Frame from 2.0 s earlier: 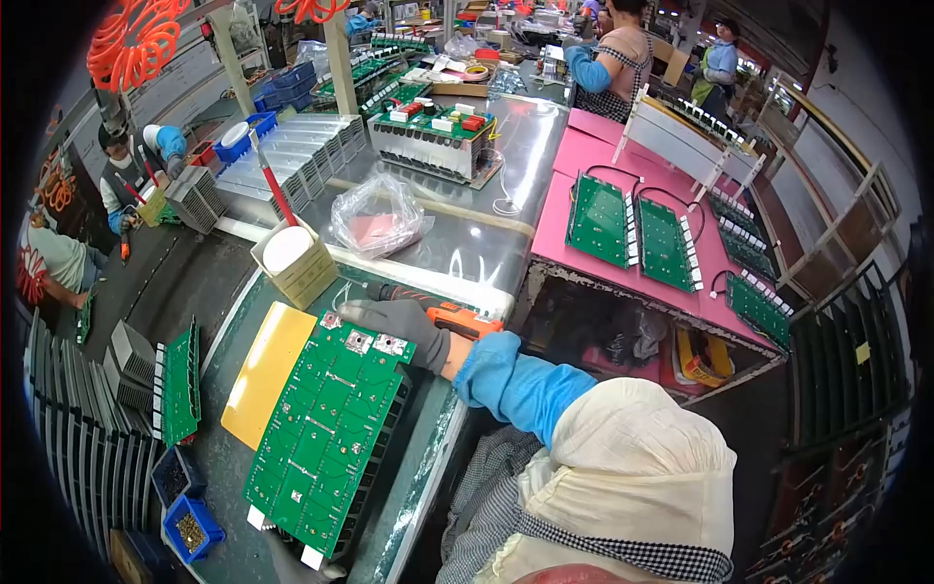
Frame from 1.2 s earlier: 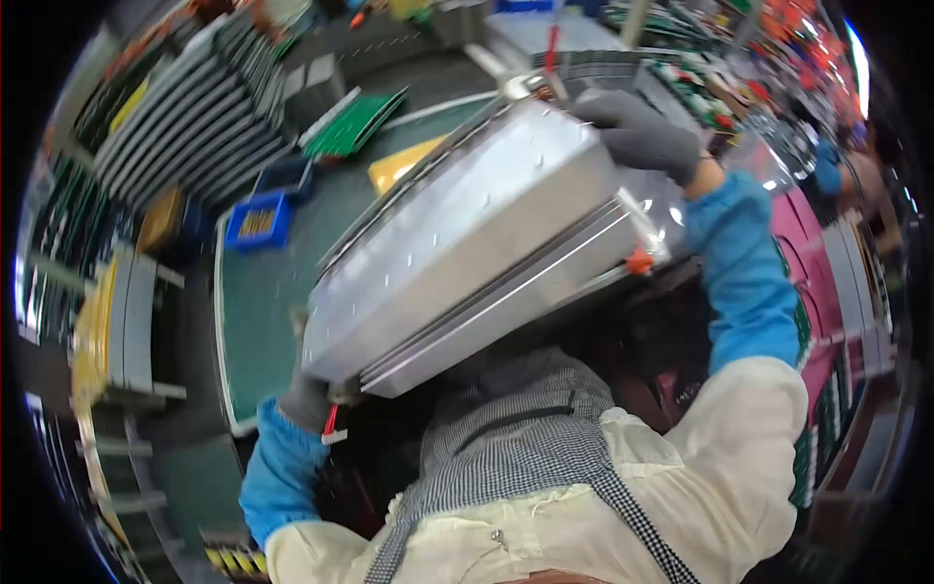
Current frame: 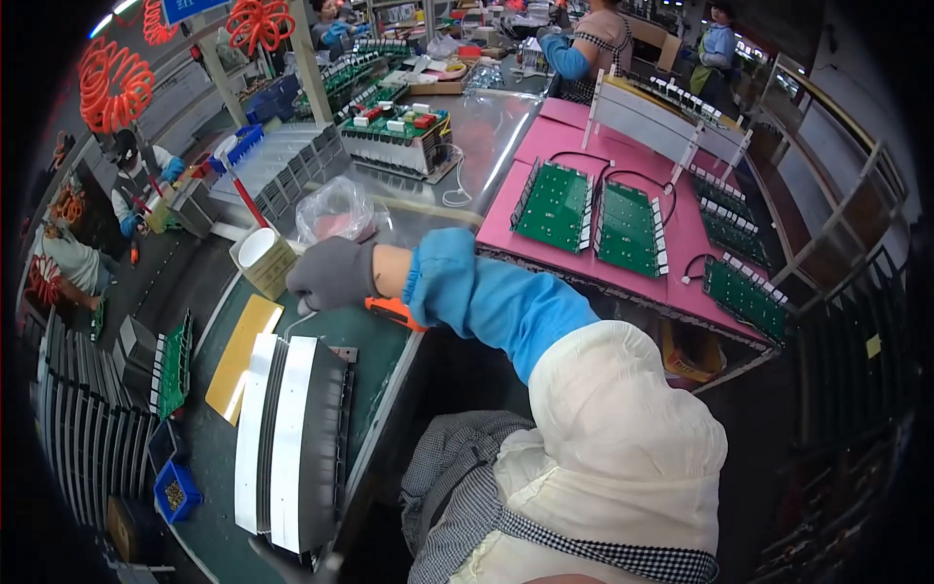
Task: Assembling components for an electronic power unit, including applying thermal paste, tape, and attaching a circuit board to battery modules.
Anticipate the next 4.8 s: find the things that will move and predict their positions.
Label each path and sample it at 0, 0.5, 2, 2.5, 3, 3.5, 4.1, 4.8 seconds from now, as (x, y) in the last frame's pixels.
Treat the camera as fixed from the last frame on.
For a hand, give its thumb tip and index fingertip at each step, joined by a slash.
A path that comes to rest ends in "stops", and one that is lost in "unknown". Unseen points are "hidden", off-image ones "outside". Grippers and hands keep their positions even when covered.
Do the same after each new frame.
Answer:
circuit board with aluminum heat sinks: (292, 441) (296, 430) (266, 424) (267, 419) (258, 418) (242, 411) (235, 423) (235, 423)
red-handled brush: (250, 203) (250, 203) (267, 197) (274, 216) (291, 250) (190, 275) (157, 383) (142, 376)
left hand: (331, 545)/(254, 529) (339, 530)/(290, 509) (227, 522)/(240, 514) (228, 521)/(240, 511) (233, 519)/(245, 508) (234, 492)/(259, 486) stops
right hand: (306, 313)/(308, 295) (300, 221)/(299, 213) (250, 225)/(249, 223) (256, 238)/(252, 234) (271, 257)/(260, 249) (178, 303)/(163, 283) (170, 464)/(159, 441) (163, 466)/(159, 442)

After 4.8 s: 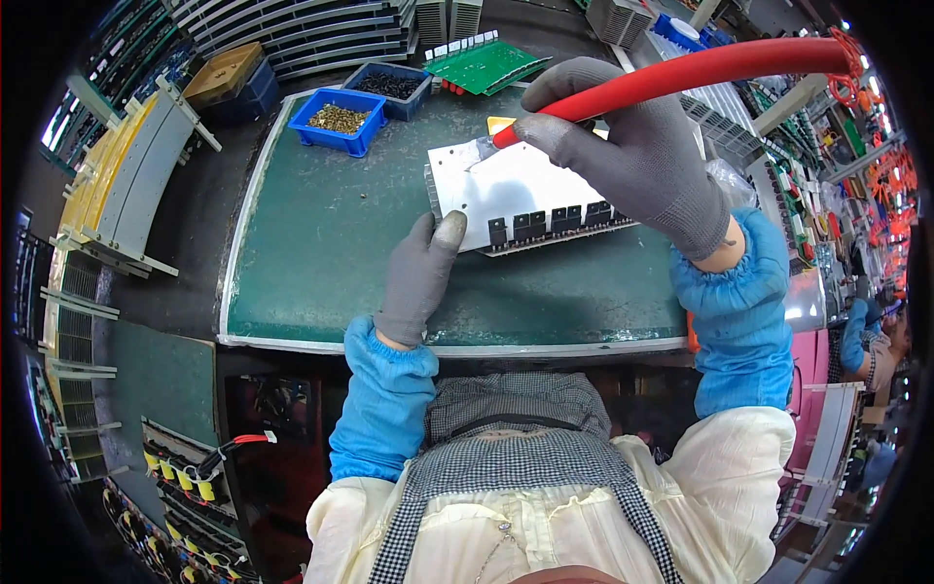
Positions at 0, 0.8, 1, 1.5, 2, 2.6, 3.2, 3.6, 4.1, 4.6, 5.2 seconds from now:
red-handled brush: (649, 82) (688, 100) (666, 93) (680, 96) (711, 112) (665, 96) (723, 124) (709, 124) (699, 126) (721, 134) (717, 137)
right hand: (523, 132)/(533, 109) (591, 117)/(590, 101) (544, 134)/(546, 107) (563, 132)/(571, 115) (631, 125)/(631, 106) (546, 130)/(556, 111) (646, 128)/(650, 117) (615, 137)/(617, 119) (600, 140)/(608, 120) (665, 137)/(665, 123) (647, 146)/(649, 126)

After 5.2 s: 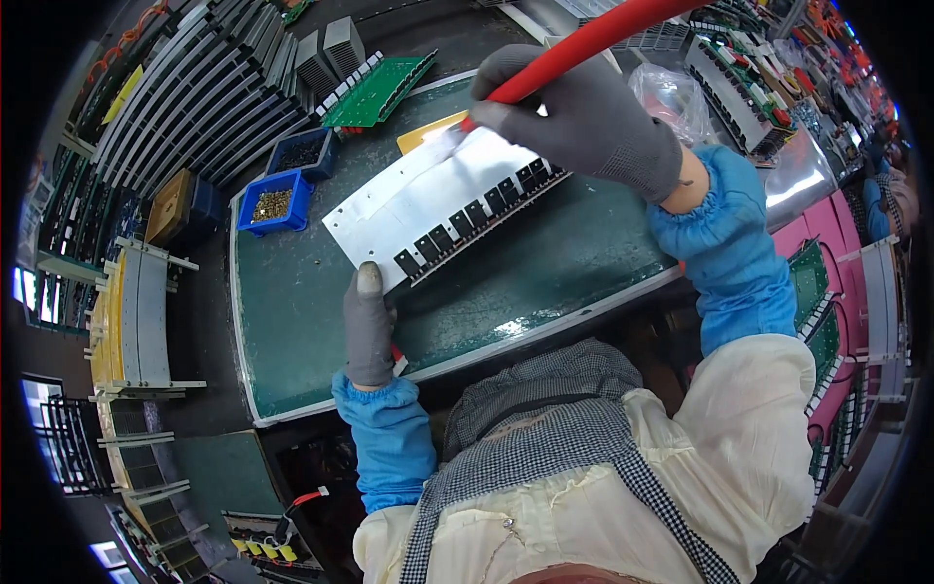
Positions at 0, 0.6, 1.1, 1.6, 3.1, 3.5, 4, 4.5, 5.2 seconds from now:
red-handled brush: (562, 55) (589, 60) (623, 51) (689, 45) (665, 84) (684, 63) (698, 60) (584, 93) (567, 77)
left hand: (365, 262)/(395, 260) (370, 265)/(393, 260) (369, 272)/(392, 267) (363, 273)/(391, 279) (364, 277)/(395, 276) (365, 279)/(391, 281) (365, 279)/(394, 282) (378, 271)/(387, 260) (377, 270)/(385, 259)
right hand: (483, 115)/(486, 90) (489, 116)/(498, 96) (527, 98)/(530, 83) (624, 50)/(618, 41) (565, 102)/(566, 83) (607, 81)/(606, 64) (625, 67)/(618, 45) (480, 146)/(470, 114) (468, 135)/(469, 115)

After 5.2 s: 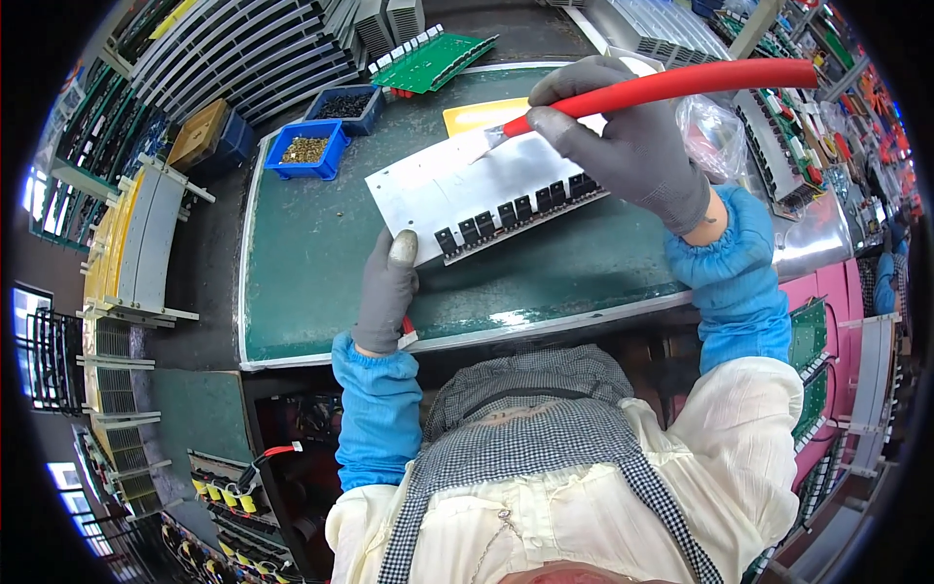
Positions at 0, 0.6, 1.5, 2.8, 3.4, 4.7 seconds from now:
circuit board with aluminum heat sinks: (493, 193) (503, 180) (502, 177) (539, 226) (558, 264) (560, 272)
red-handled brush: (642, 91) (714, 85) (750, 98) (705, 137) (537, 120) (604, 134)
left hand: (407, 232)/(413, 225) (400, 234)/(415, 233) (397, 243)/(408, 243) (447, 302)/(439, 228) (453, 301)/(415, 235) (456, 311)/(440, 259)
right hand: (539, 119)/(542, 101) (648, 93)/(646, 85) (701, 94)/(697, 79) (684, 107)/(676, 84) (515, 76)/(520, 87) (584, 103)/(581, 107)

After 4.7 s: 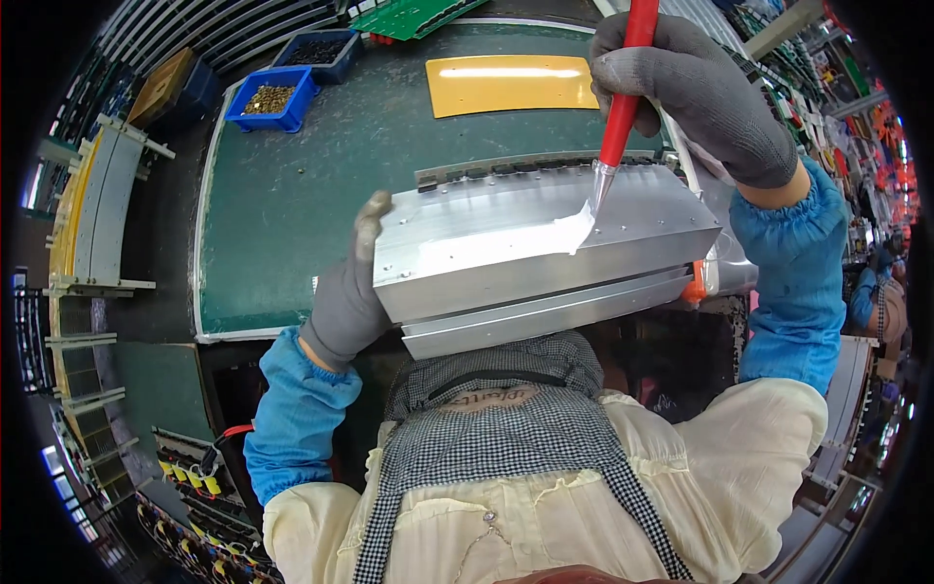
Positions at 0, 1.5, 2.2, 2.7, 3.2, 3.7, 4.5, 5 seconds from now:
circuit board with aluminum heat sinks: (543, 251) (539, 255) (527, 258) (542, 255) (541, 256) (540, 251) (532, 248) (521, 234)
red-handled brush: (623, 105) (558, 107) (694, 127) (697, 133) (678, 130) (719, 118) (713, 56) (693, 96)
left hand: (423, 283)/(407, 229) (422, 287)/(414, 225) (411, 303)/(401, 227) (423, 288)/(426, 229) (423, 286)/(431, 233) (419, 279)/(411, 219) (414, 282)/(398, 221) (372, 248)/(395, 219)
right hand: (607, 65)/(597, 70) (521, 62)/(530, 80) (683, 84)/(673, 88) (685, 90)/(679, 100) (680, 94)/(661, 86) (719, 98)/(699, 91) (679, 56)/(678, 41) (670, 73)/(668, 57)

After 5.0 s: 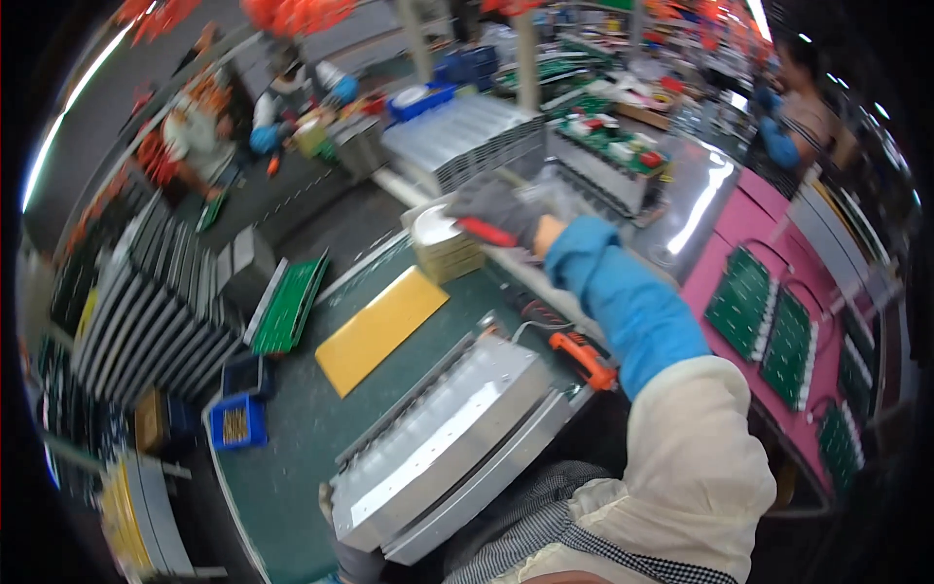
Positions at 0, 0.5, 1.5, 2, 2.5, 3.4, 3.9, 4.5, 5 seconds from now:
circuit board with aluminum heat sinks: (445, 441) (433, 447) (429, 442) (447, 449) (456, 451) stops
red-handled brush: (482, 229) (471, 254) (552, 189) (478, 272) (414, 322) (480, 274) (463, 290) (456, 296) (471, 273)
left hand: (352, 510)/(356, 484) (369, 519)/(348, 487) (360, 503)/(339, 473) (381, 508)/(348, 481) (393, 517)/(365, 487) (389, 518)/(352, 492) (382, 520)/(342, 492) (339, 516)/(325, 494) (362, 514)/(331, 491)
right hand: (452, 232)/(441, 222) (445, 240)/(424, 232) (476, 295)/(468, 280) (454, 283)/(444, 278) (379, 346)/(401, 338) (454, 280)/(464, 280) (440, 312)/(446, 303) (437, 309)/(446, 303) (444, 288)/(450, 285)

